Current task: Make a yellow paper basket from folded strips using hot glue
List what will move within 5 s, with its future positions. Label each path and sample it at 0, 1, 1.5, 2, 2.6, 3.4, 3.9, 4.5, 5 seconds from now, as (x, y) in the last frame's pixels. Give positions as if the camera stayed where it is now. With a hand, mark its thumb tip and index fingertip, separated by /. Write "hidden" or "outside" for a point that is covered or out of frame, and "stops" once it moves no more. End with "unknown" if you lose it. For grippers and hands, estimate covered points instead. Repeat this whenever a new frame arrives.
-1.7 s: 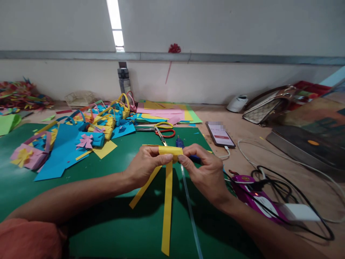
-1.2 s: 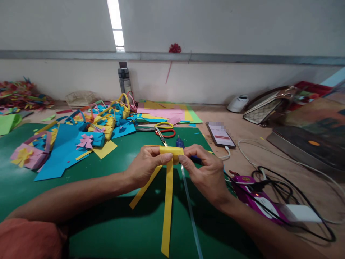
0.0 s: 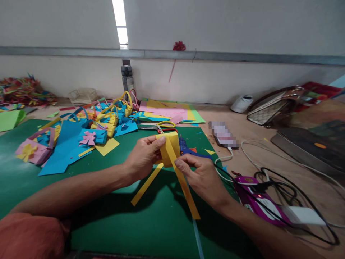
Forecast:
yellow paper basket piece with strip: (170, 149) (171, 151) (171, 151) (170, 150) (169, 151) (166, 146) (163, 141) (163, 139) (165, 139)
left hand: (171, 136)/(173, 140) (176, 142)/(176, 145) (175, 139)/(174, 147) (177, 145)/(173, 144) (176, 148)/(172, 144) (165, 132)/(166, 134) (157, 126)/(161, 127) stops
right hand: (175, 159)/(176, 169) (173, 161)/(177, 176) (171, 163)/(181, 177) (170, 163)/(183, 177) (169, 165)/(181, 178) (167, 169)/(174, 182) (166, 167)/(170, 179) (168, 159)/(168, 164) (171, 155)/(172, 163)

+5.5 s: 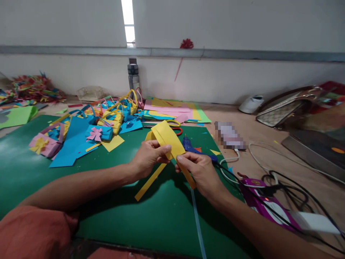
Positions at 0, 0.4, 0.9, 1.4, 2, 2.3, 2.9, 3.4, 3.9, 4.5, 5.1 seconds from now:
yellow paper basket piece with strip: (167, 140) (168, 140) (168, 140) (168, 138) (175, 148) (176, 153) (175, 152) (175, 156) (174, 163) (175, 163) (176, 166)
left hand: (175, 146)/(174, 147) (173, 147)/(171, 151) (174, 147)/(172, 149) (172, 147)/(172, 149) (168, 163)/(168, 168) (166, 166)/(161, 169) (170, 166)/(164, 170) (178, 148)/(178, 158) (184, 158)/(175, 170) (185, 166)/(174, 169) (184, 168)/(174, 171)
right hand: (176, 155)/(177, 164) (174, 157)/(177, 166) (173, 159)/(178, 170) (172, 162)/(173, 169) (202, 145)/(200, 148) (196, 149)/(194, 154) (193, 151)/(194, 153) (185, 163)/(180, 141) (189, 156)/(183, 155) (188, 152)/(188, 158) (190, 150)/(194, 160)

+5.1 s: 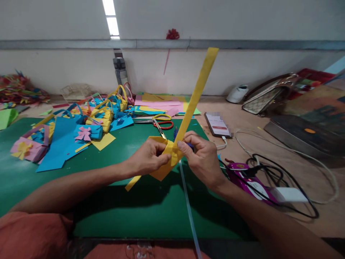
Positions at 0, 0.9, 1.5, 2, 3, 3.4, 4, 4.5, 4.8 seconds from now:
yellow paper basket piece with strip: (165, 157) (169, 157) (167, 151) (168, 151) (166, 161) (166, 159) (168, 151) (165, 145) (159, 137)
left hand: (173, 158)/(164, 161) (176, 158)/(170, 164) (170, 157)/(164, 165) (168, 158)/(162, 166) (171, 145)/(170, 156) (174, 143)/(174, 150) (170, 136)/(170, 142) (168, 132)/(171, 134) (158, 121)/(161, 125)
right hand: (178, 140)/(182, 149) (176, 140)/(180, 148) (176, 146)/(173, 147) (179, 141)/(175, 146) (177, 142)/(172, 144) (179, 142)/(171, 140) (176, 149)/(168, 147) (172, 156)/(164, 156) (170, 160)/(161, 158)

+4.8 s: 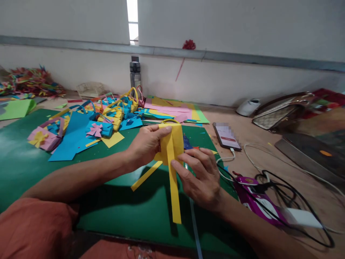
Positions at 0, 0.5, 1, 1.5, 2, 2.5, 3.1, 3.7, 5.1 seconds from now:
yellow paper basket piece with strip: (171, 142) (173, 131) (173, 129) (174, 131) (175, 132) (175, 133) (175, 132) (173, 132) (171, 135)
left hand: (173, 126)/(174, 130) (167, 112)/(171, 116) (172, 111)/(169, 115) (173, 114)/(171, 119) (175, 115)/(172, 120) (174, 115)/(172, 120) (175, 128)/(177, 132) (178, 146)/(169, 151) (178, 145)/(169, 149)
right hand: (180, 166)/(172, 163) (173, 156)/(173, 169) (173, 155)/(174, 157) (176, 153)/(176, 152) (176, 152)/(178, 158) (175, 153)/(177, 153) (177, 151)/(180, 156) (178, 150)/(181, 156) (179, 151)/(181, 161)

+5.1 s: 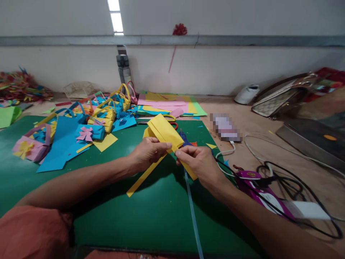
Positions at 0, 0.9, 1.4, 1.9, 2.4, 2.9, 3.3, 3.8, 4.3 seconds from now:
yellow paper basket piece with strip: (164, 133) (164, 133) (151, 112) (126, 91) (134, 98) (141, 101) (141, 97) (152, 115) (161, 130)
scissors with red and yellow handles: (172, 124) (172, 124) (172, 124) (172, 124) (172, 124) (175, 119) (179, 115) (221, 160) (227, 192)
slim gold craft knife: hidden hidden (166, 141) (166, 141) (145, 138) (151, 145) stops
left hand: (173, 144)/(163, 149) (173, 145)/(162, 150) (160, 126)/(150, 131) (142, 104)/(132, 112) (147, 106)/(137, 113) (153, 112)/(138, 119) (153, 112)/(136, 118) (153, 130)/(134, 127) (159, 146)/(141, 141)
right hand: (175, 150)/(177, 161) (175, 151)/(177, 161) (192, 134)/(192, 140) (170, 125)/(170, 129) (157, 134)/(158, 129) (158, 126)/(156, 121) (174, 114)/(174, 108) (216, 172)/(208, 151) (211, 203)/(199, 176)

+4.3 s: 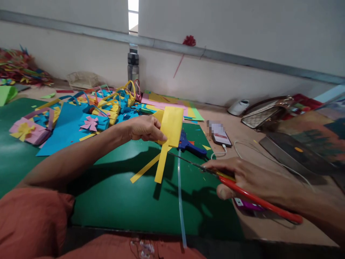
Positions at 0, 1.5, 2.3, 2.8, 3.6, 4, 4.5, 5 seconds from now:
yellow paper basket piece with strip: (171, 126) (175, 134) (169, 122) (164, 98) (175, 119) (175, 125) (174, 132) (174, 134)
scissors with red and yellow handles: (226, 180) (208, 174) (203, 169) (176, 180) (157, 157) (161, 160) stops
left hand: (166, 140)/(152, 134) (169, 149)/(154, 140) (165, 136)/(151, 131) (163, 118)/(147, 117) (175, 136)/(160, 133) (179, 139)/(164, 139) (179, 145)/(164, 144) (179, 149)/(167, 147)
right hand: (210, 190)/(199, 170) (192, 186)/(189, 175) (188, 174)/(187, 166) (179, 181)/(170, 176) (160, 153)/(161, 148) (194, 142)/(189, 139) (188, 153)/(182, 147) (186, 158)/(180, 150)

